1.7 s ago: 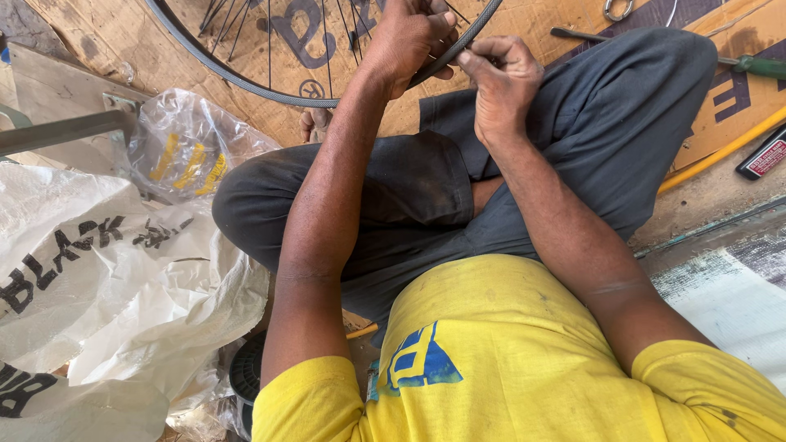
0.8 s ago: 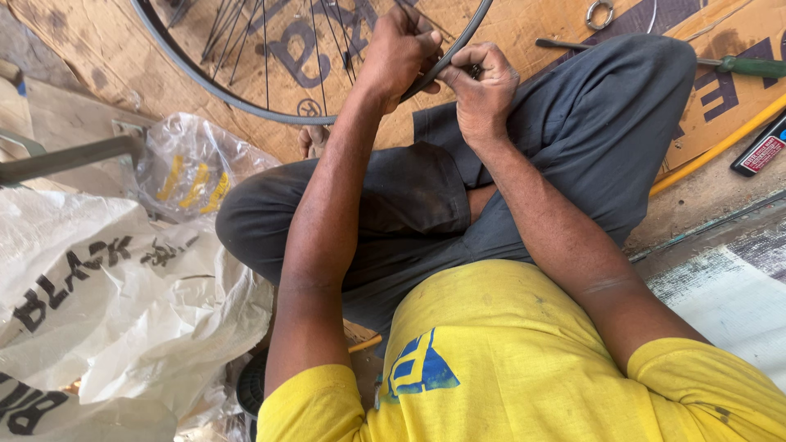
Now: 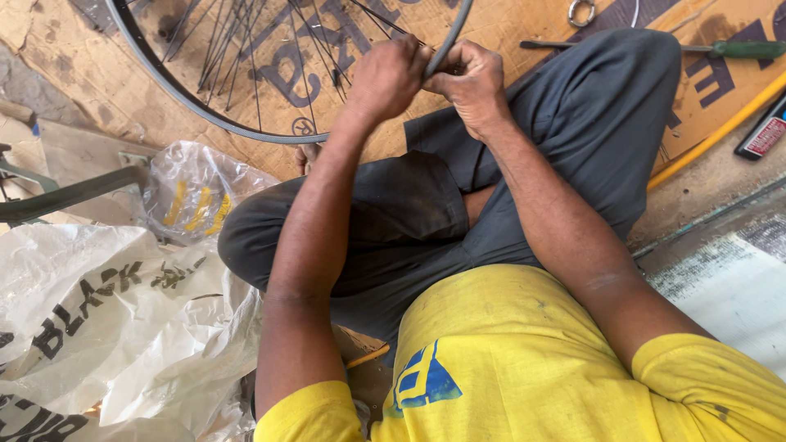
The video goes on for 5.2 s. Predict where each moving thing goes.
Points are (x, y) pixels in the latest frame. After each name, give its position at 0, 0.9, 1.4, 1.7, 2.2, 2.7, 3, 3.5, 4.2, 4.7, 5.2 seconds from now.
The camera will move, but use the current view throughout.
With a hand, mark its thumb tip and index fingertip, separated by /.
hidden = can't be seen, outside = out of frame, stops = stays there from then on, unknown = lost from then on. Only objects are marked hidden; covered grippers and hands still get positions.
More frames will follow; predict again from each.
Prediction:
spoked bicycle wheel: (282, 34) (287, 45) (290, 45) (295, 40) outside (288, 20) (287, 10) outside (296, 31) stops
small silver spoke nipples: hidden hidden hidden hidden hidden (478, 50) (465, 63) (453, 68) (431, 79) hidden hidden
left hand: (427, 50)/(414, 63) (424, 54)/(409, 66) (420, 59)/(414, 64) (423, 52)/(414, 63) (422, 62)/(413, 65) (410, 63)/(403, 78) (381, 103)/(381, 98) (404, 55)/(398, 58) (408, 49)/(392, 45) (413, 50)/(400, 51) (410, 49)/(399, 49)
right hand: (424, 78)/(434, 68) (427, 74)/(435, 71) (429, 76)/(436, 69) (429, 75)/(440, 67) (428, 81)/(433, 73) (486, 37)/(483, 26) (465, 42)/(464, 29) (456, 49)/(453, 36) (439, 81)/(435, 72) (422, 83)/(428, 79) (418, 77)/(429, 77)

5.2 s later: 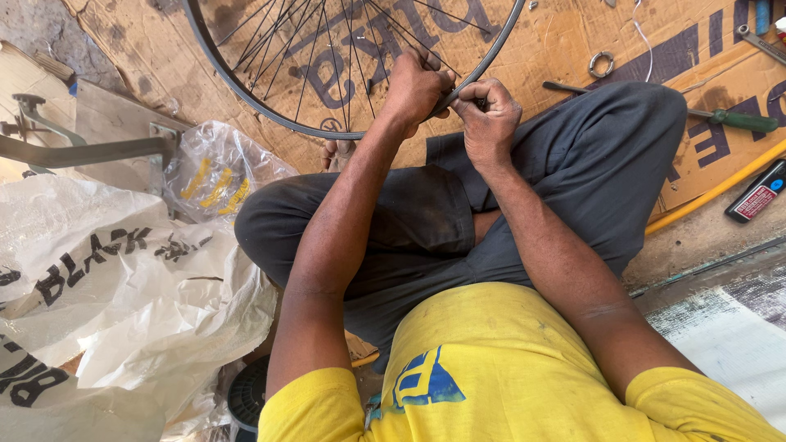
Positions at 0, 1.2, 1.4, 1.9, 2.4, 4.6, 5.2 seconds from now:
spoked bicycle wheel: (351, 32) (352, 19) (353, 17) (354, 18) (350, 25) (336, 58) (328, 58)
left hand: (449, 69)/(438, 68) (452, 82)/(445, 88) (455, 78)/(443, 85) (457, 75)/(441, 86) (452, 81)/(445, 89) (361, 131)/(357, 111) (362, 157)/(364, 148)
right hand: (452, 96)/(462, 98) (452, 104)/(461, 96) (457, 100)/(463, 93) (454, 101)/(462, 93) (456, 95)/(463, 92) (365, 33)/(387, 35) (309, 68)/(326, 75)

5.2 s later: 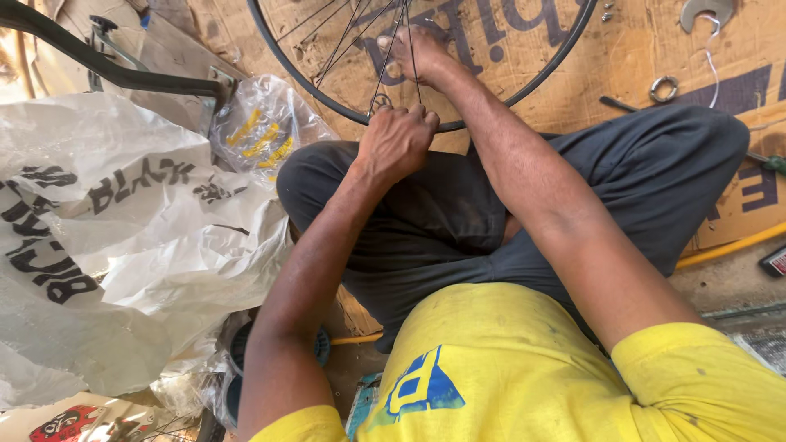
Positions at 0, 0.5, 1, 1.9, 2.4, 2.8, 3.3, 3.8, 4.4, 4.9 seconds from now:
spoked bicycle wheel: (415, 27) (421, 15) outside outside outside (422, 17) (411, 15) (412, 10) (410, 21) (405, 25)
small silver spoke nipples: hidden hidden hidden hidden hidden hidden (568, 66) (546, 78) (522, 92) hidden
left hand: (422, 132)/(425, 125) (454, 94)/(439, 89) outside outside (446, 28)/(452, 27) (511, 85)/(501, 95) (519, 59)/(507, 63) (516, 58)/(505, 50) stops

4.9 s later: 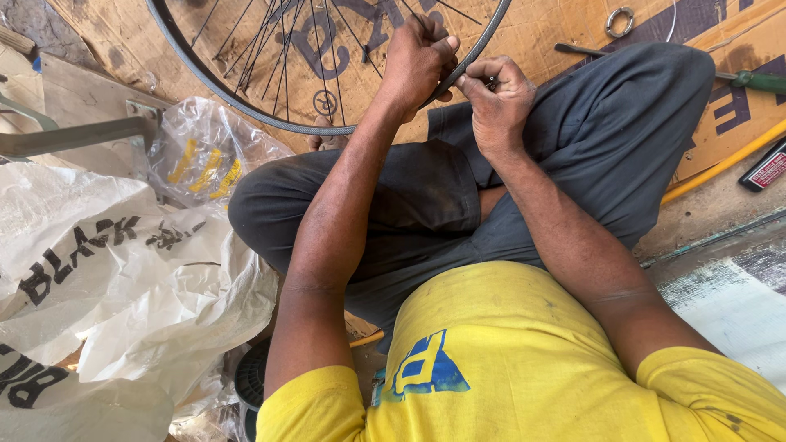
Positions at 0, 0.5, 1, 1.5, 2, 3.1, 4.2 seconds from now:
left hand: (453, 36)/(443, 35) (453, 37)/(442, 38) (451, 35)/(441, 40) (453, 37)/(443, 45) (455, 50)/(439, 30) (453, 58)/(447, 61) (445, 66)/(439, 75)
right hand: (461, 78)/(470, 75) (456, 73)/(471, 72) (464, 74)/(466, 70) (462, 74)/(467, 69) (454, 75)/(466, 70) (459, 76)/(466, 71) (530, 40)/(526, 24)

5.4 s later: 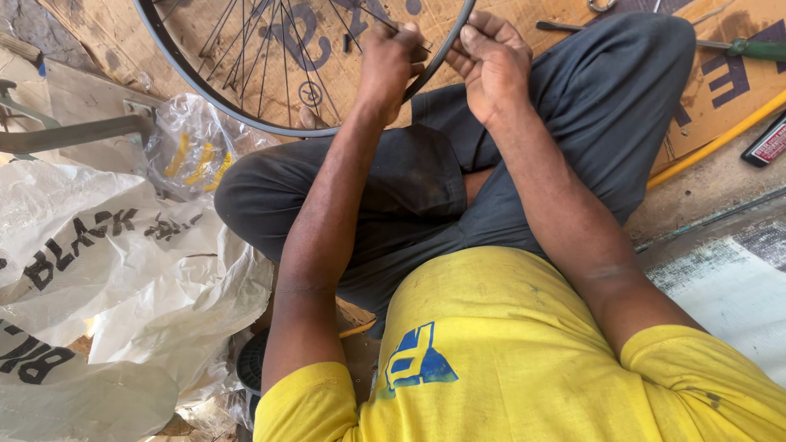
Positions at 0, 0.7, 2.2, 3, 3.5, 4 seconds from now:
left hand: (414, 18)/(415, 31) (416, 13)/(423, 29) (420, 19)/(419, 33) (417, 25)/(396, 9) (440, 23)/(430, 44) (432, 33)/(431, 46)
right hand: (471, 30)/(470, 20) (457, 53)/(466, 49) (434, 55)/(445, 55) (429, 55)/(448, 43) (437, 51)/(452, 37) (443, 50)/(452, 41)

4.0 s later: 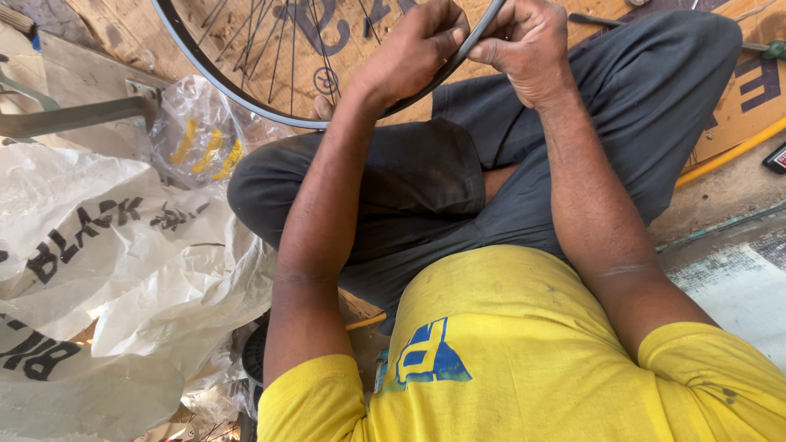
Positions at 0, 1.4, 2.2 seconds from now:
spoked bicycle wheel: (322, 29) (311, 22) outside
left hand: (459, 28)/(456, 41) (432, 23)/(421, 22) (368, 0)/outside
right hand: (469, 47)/(480, 38) outside (467, 17)/(473, 19)

